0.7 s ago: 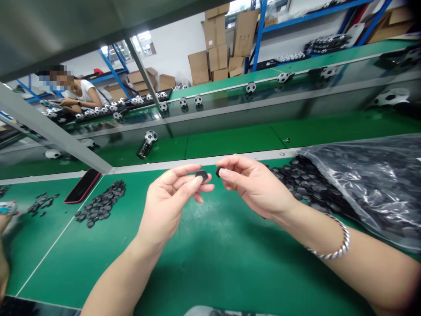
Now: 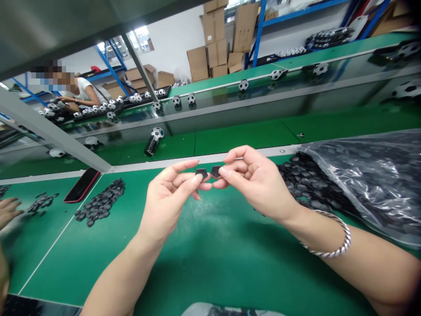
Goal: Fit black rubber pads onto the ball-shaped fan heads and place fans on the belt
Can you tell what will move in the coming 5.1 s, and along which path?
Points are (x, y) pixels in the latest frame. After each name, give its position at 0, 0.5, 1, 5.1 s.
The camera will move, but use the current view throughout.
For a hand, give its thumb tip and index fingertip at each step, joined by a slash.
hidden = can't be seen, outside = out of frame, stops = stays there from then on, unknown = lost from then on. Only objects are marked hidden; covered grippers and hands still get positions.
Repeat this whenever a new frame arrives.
left hand: (202, 178)/(198, 162) (204, 178)/(199, 162) (207, 179)/(203, 162) (188, 167)/(187, 163)

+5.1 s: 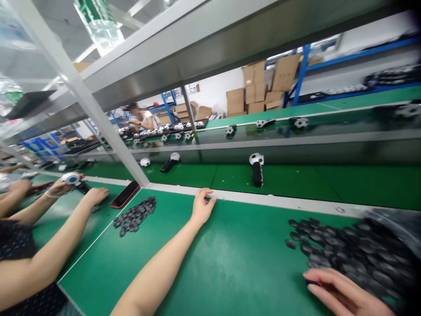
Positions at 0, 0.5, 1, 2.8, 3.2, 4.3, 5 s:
soccer-ball fan with black handle: (144, 162) (144, 162) (144, 162) (144, 162) (144, 162) (144, 162) (184, 162)
left hand: (215, 198)/(214, 193) (215, 195)/(210, 190) (222, 200)/(217, 193) (218, 209)/(214, 205) (218, 209)/(215, 205) (208, 200)/(205, 188) (186, 166)/(185, 159)

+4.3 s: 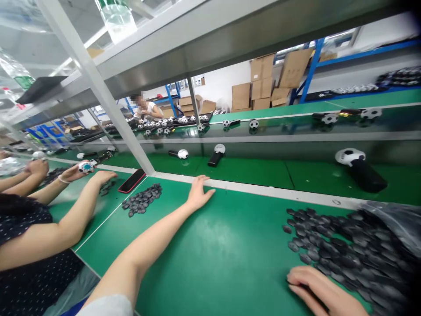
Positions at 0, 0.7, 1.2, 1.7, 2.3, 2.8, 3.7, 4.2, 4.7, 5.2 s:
soccer-ball fan with black handle: (180, 154) (188, 152) (206, 167) (263, 245) (271, 242) (268, 244) (266, 245) (266, 244) (272, 244) (266, 242)
left hand: (210, 189)/(207, 179) (189, 158)/(188, 151) (210, 174)/(203, 169) (252, 255)/(258, 223) (264, 260)/(263, 225) (264, 262)/(260, 224) (268, 263)/(260, 223) (270, 264)/(263, 228) (271, 262)/(264, 230) (244, 243)/(266, 229)

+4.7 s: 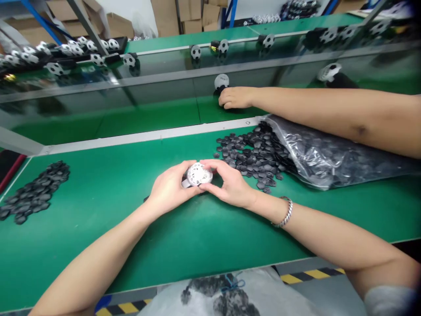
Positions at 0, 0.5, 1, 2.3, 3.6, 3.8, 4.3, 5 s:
soccer-ball fan with black handle: (192, 177) (187, 179) (182, 172) (184, 172) (184, 172) (185, 173) (187, 171) (190, 171)
black rubber pad: hidden (218, 155) (203, 181) (194, 184) (195, 183) (195, 184) (192, 187) hidden
black rubber pad: hidden hidden hidden hidden hidden (221, 132) (214, 137) (201, 182)
left hand: (205, 187)/(198, 165) (184, 184)/(200, 164) (182, 183)/(195, 159) (200, 188)/(196, 164) (199, 187)/(197, 163) (199, 187)/(196, 163) (197, 191)/(198, 163) (204, 191)/(203, 171)
right hand: (202, 184)/(202, 168) (218, 156)/(216, 155) (206, 180)/(202, 181) (221, 148)/(219, 147) (230, 132)/(232, 134) (221, 131)/(225, 130) (215, 142)/(213, 141) (198, 183)/(197, 177)

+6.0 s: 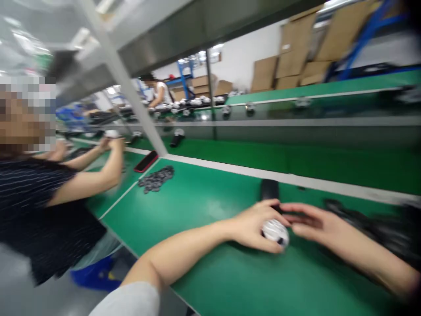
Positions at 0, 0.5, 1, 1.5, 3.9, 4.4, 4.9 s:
soccer-ball fan with black handle: (273, 221) (269, 211) (271, 210) (263, 213) hidden hidden (269, 210)
black rubber pad: (301, 188) (301, 188) (307, 189) (275, 208) hidden hidden hidden
left hand: (286, 256)/(295, 230) (270, 239)/(276, 211) (265, 229)/(269, 207) (264, 229)/(269, 206) unknown
right hand: (291, 219)/(284, 206) (304, 190)/(299, 187) (309, 193)/(306, 191) (281, 207)/(273, 210) unknown

